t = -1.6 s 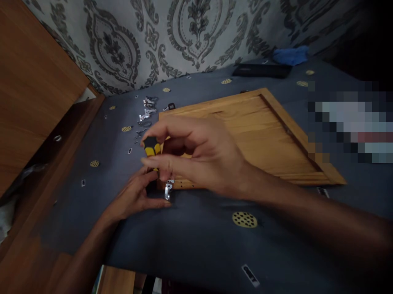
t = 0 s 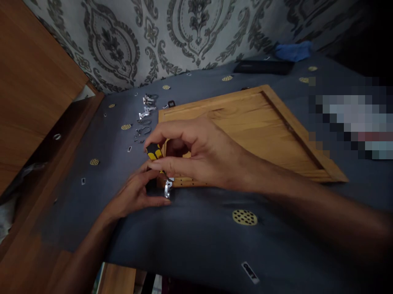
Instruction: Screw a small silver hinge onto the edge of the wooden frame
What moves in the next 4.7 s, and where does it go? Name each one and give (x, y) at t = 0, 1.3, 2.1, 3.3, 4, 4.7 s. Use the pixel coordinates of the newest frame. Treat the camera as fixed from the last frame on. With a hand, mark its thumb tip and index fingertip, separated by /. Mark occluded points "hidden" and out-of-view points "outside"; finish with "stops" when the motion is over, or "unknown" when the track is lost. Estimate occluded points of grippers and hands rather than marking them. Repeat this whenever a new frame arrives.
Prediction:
yellow and black screwdriver: (156, 156) (154, 158) (162, 150) (167, 146) (165, 165) (166, 160)
left hand: (171, 201)/(167, 183) (171, 201)/(165, 181) (173, 200)/(165, 186) (173, 199)/(166, 184) (170, 202)/(170, 175) (171, 200)/(170, 180)
right hand: (148, 162)/(146, 157) (150, 167)/(148, 162) (150, 156)/(171, 145) (158, 149)/(173, 143) (161, 170)/(158, 174) (162, 164)/(163, 169)

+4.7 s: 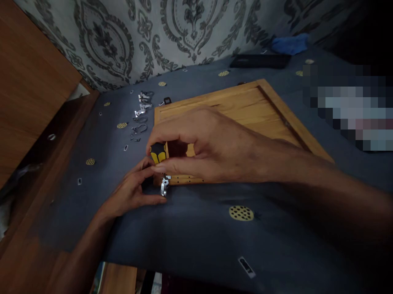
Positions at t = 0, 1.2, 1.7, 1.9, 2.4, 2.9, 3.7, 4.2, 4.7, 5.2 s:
yellow and black screwdriver: (160, 158) (156, 159) (156, 151) (155, 153) (155, 154) (155, 153) (163, 134) (158, 143) (157, 145) (154, 153)
right hand: (155, 162)/(157, 167) (152, 165)/(139, 163) (141, 155)/(168, 153) (135, 158)/(164, 154) (137, 161)/(158, 154) (140, 160)/(153, 153) (141, 135)/(167, 137) (138, 147)/(155, 147) (140, 150)/(153, 151) (141, 162)/(154, 159)

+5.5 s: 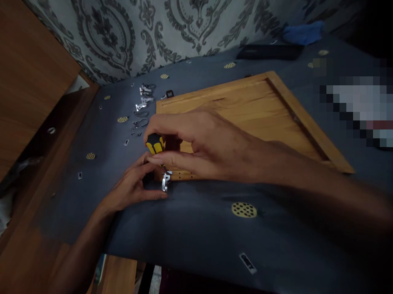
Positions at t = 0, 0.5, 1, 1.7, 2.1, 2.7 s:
yellow and black screwdriver: (157, 149) (156, 155) (162, 127) (159, 140) (159, 139) (160, 147)
left hand: (169, 194)/(167, 172) (167, 193)/(167, 170) (170, 193)/(167, 175) (171, 192)/(164, 179) (170, 193)/(165, 178) (169, 193)/(165, 174)
right hand: (151, 156)/(152, 153) (147, 161)/(172, 154) (140, 130)/(174, 132) (146, 143)/(164, 143) (146, 144)/(166, 144) (147, 155)/(160, 154)

